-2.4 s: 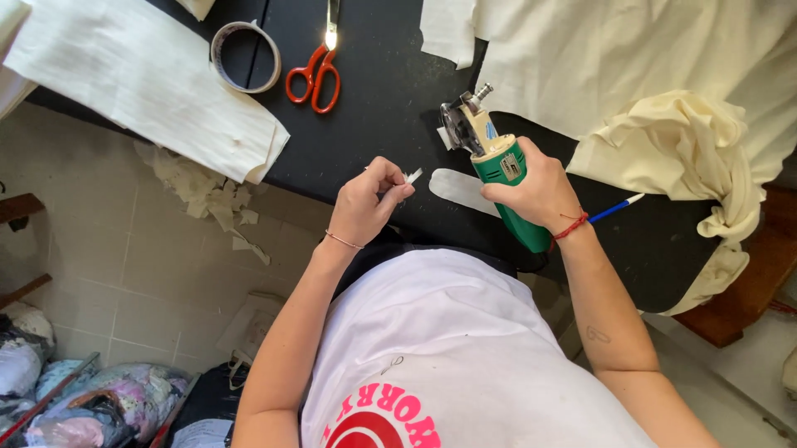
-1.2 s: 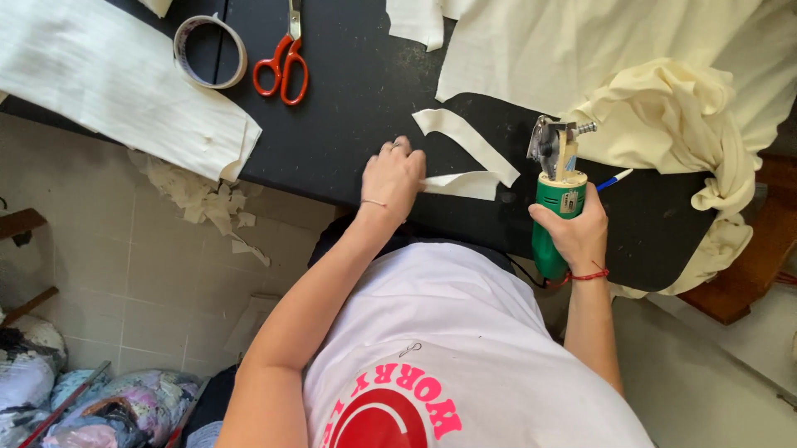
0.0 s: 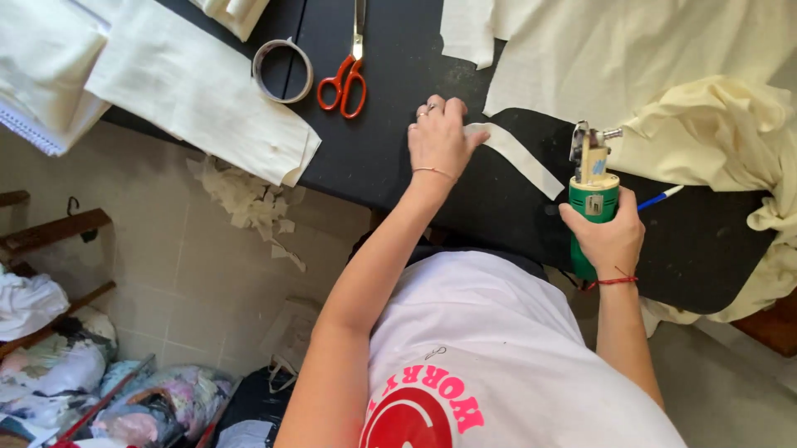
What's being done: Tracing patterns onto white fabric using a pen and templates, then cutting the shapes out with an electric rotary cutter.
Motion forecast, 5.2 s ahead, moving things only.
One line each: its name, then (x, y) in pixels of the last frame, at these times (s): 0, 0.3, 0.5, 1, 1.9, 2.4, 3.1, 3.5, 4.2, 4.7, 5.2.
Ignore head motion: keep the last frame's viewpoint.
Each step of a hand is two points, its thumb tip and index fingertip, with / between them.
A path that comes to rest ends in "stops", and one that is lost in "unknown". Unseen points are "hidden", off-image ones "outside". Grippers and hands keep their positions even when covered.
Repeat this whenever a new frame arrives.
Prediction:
green electric rotary cutter: (593, 202) (581, 180) (565, 177) (542, 177) stops
long curved white fabric strip: (517, 154) (501, 156) (456, 159) (254, 119) (239, 88) (258, 77) (272, 77) (294, 75) (335, 62) (352, 73) (363, 78)
small folded white fabric piece: (233, 12) (233, 12) (233, 12) (233, 12) outside outside (39, 22) stops
left hand: (485, 135)/(460, 116) (464, 150)/(460, 143) (429, 164)/(427, 155) (205, 125)/(191, 98) outside outside outside outside outside outside outside
right hand: (565, 208)/(603, 195) (554, 192)/(606, 171) (541, 193)/(589, 165) (244, 134)/(241, 121) (187, 87)/(193, 86) (210, 78)/(215, 77) (224, 77)/(231, 76) (252, 73)/(258, 73) (291, 54)/(299, 61) (309, 63)/(319, 69) (318, 66)/(327, 74)

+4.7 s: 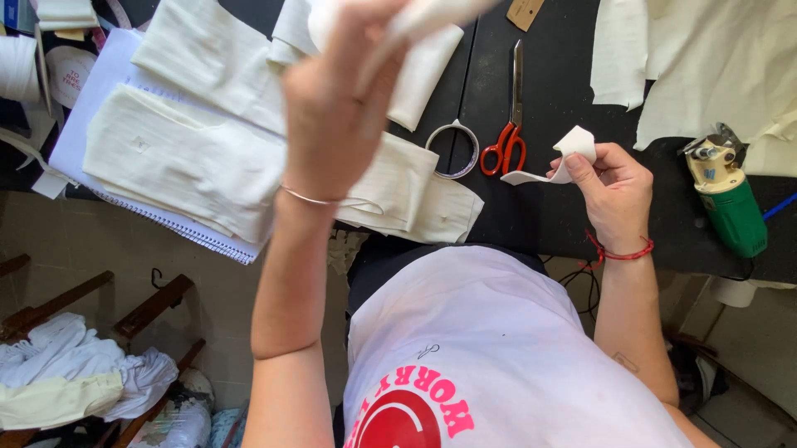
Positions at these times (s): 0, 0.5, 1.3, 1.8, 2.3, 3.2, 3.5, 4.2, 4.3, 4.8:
long curved white fabric strip: (574, 148) (584, 151) (578, 142) (592, 134) (574, 145) (585, 140) (588, 143) (580, 139) (553, 121) (364, 25)
long folded white fabric piece: (411, 22) (429, 100) (415, 79) (440, 195) (394, 182) stops
white fabric panel with curved edge: (423, 72) (423, 72) (423, 72) (423, 72) (376, 58) (413, 61) (413, 59) (364, 48) (371, 47) (331, 47)
left hand: (398, 49)/(402, 5) (406, 84)/(401, 61) (463, 149)/(471, 116) (355, 171)/(352, 152) (330, 31)/(317, 52) (420, 105)/(460, 67) (368, 81)/(364, 49) (268, 29)/outside (275, 41)/outside (352, 130)/(355, 133)
right hand: (567, 157)/(568, 158) (574, 158)/(575, 161) (571, 149)/(571, 152) (588, 139)/(590, 145) (567, 150)/(567, 154) (579, 149)/(579, 153) (582, 150)/(582, 153) (567, 149)/(569, 149) (541, 134)/(543, 133) (379, 44)/(376, 37)

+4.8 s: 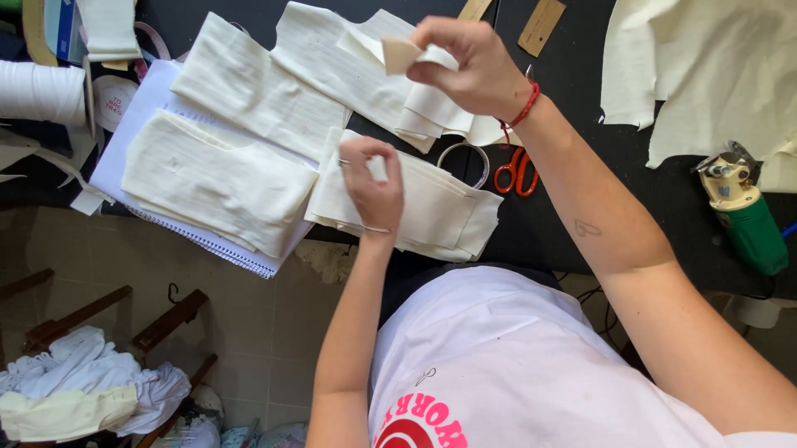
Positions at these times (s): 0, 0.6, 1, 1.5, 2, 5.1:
green electric rotary cutter: (742, 212) (742, 212) (767, 210) (724, 250) (721, 258) (721, 258)
blue and white pen: (790, 229) (790, 229) (790, 229) (790, 229) outside hidden
large cream fabric sheet: (710, 75) (710, 75) (710, 75) (710, 75) outside outside
long curved white fabric strip: (394, 53) (416, 80) hidden hidden hidden hidden
white fabric panel with curved edge: (367, 75) (400, 79) (376, 68) stops
left hand: (382, 150)/(386, 153) (511, 131)/(504, 110) (304, 67)/(255, 78) (628, 135)/(636, 116) (708, 148)/(680, 124) (683, 129)/(672, 123)
right hand: (411, 72)/(409, 66) (582, 178)/(570, 179) (725, 221)/(793, 194) (707, 259)/(740, 222) outside unknown

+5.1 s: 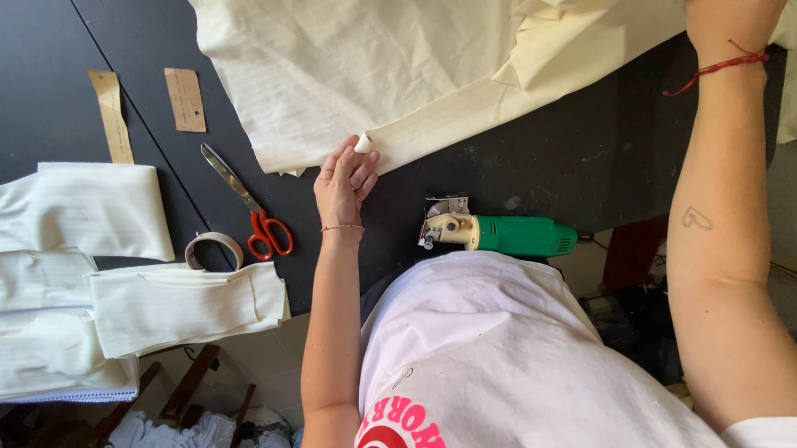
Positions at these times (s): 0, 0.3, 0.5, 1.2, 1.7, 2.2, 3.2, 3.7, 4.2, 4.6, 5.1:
blue and white pen: hidden hidden (456, 122) (506, 88) (503, 96) (485, 99) (484, 101) (518, 102) (362, 144) (409, 117) (522, 113)
long curved cardboard template: (113, 119) (113, 119) (113, 119) (128, 68) (436, 132) (420, 127) (422, 126) (426, 125) (432, 119) (409, 136) (424, 125)
large cream fabric sheet: (448, 62) (441, 66) (427, 60) (435, 68) (435, 68) (428, 79) (417, 94) stops
left hand: (351, 151)/(353, 140) (413, 142)/(411, 124) (409, 141)/(416, 132) (134, 101)/(129, 108) (391, 143)/(394, 130) (351, 144)/(337, 136) (471, 185)/(429, 137) (475, 186)/(428, 133) (471, 189)/(432, 151) (474, 190)/(429, 135) (453, 163)/(438, 127)

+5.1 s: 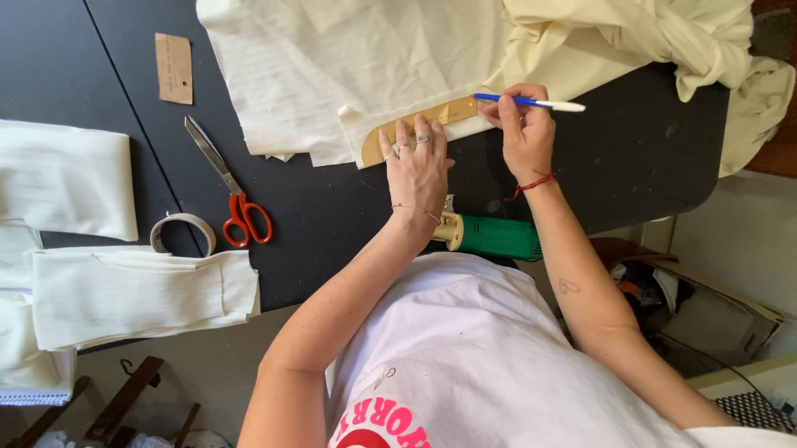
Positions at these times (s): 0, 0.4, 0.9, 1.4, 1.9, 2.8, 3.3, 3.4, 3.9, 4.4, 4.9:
blue and white pen: (528, 102) (511, 132) (531, 140) (426, 128) (482, 115) (484, 121) (443, 127) (426, 130) (469, 92) (532, 127) (525, 141)
long curved cardboard template: (421, 119) (419, 116) (414, 117) (420, 118) (415, 121) (418, 121) (417, 120) (416, 121) (418, 119) (418, 115) (254, 140)
left hand: (447, 159)/(435, 122) (433, 142)/(456, 111) (433, 130)/(447, 111) (372, 134)/(408, 112) (384, 174)/(366, 161) (361, 149)/(384, 142) (359, 148)/(392, 127) (359, 151)/(392, 128) (357, 155)/(392, 125) (381, 149)/(379, 122) (274, 190)/(242, 176)
right hand: (504, 97)/(505, 96) (498, 122)/(497, 114) (515, 128)/(512, 126) (408, 141)/(408, 139) (452, 134)/(451, 122) (453, 127)/(456, 128) (414, 140)/(414, 140) (402, 142)/(401, 148) (444, 107)/(444, 111) (521, 153)/(547, 151) (471, 253)/(475, 215)

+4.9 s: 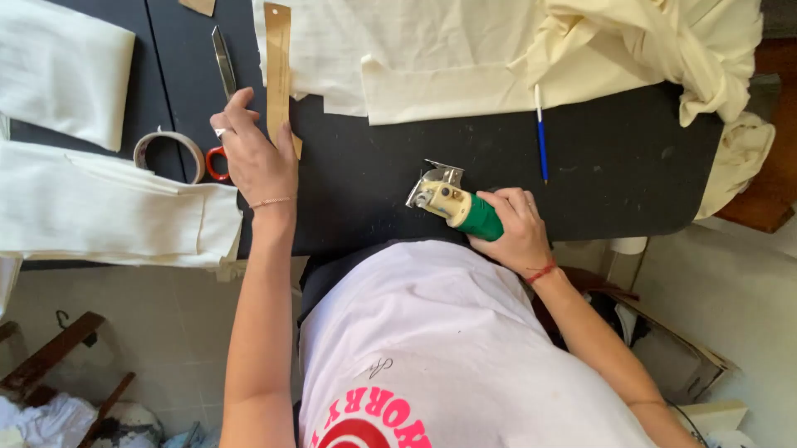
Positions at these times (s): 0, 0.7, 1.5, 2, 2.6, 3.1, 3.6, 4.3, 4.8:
green electric rotary cutter: (471, 212) (527, 181) (529, 126) (576, 75) (539, 61) (487, 61) (458, 58) (431, 62) (418, 70)
long curved cardboard template: (278, 77) (293, 93) stops
folded white fabric cutout with rounded end: hidden hidden (439, 107) (439, 107) (439, 107) (439, 107) (439, 107) (445, 117) (445, 123)
left hand: (290, 129)/(263, 102) (477, 150)/(490, 108) (474, 151)/(484, 110) (474, 152)/(481, 114) (473, 150)/(480, 115) (473, 147)/(478, 114) (468, 145)/(475, 125) (473, 162)/(471, 149) (468, 168)/(458, 168)
right hand: (471, 235)/(483, 197) (495, 174)/(526, 162) (496, 125)/(526, 119) (573, 108)/(567, 59) (535, 96)/(529, 56) (492, 94)/(483, 52) (468, 89)/(456, 46) (449, 87)/(429, 51) (439, 86)/(416, 54)

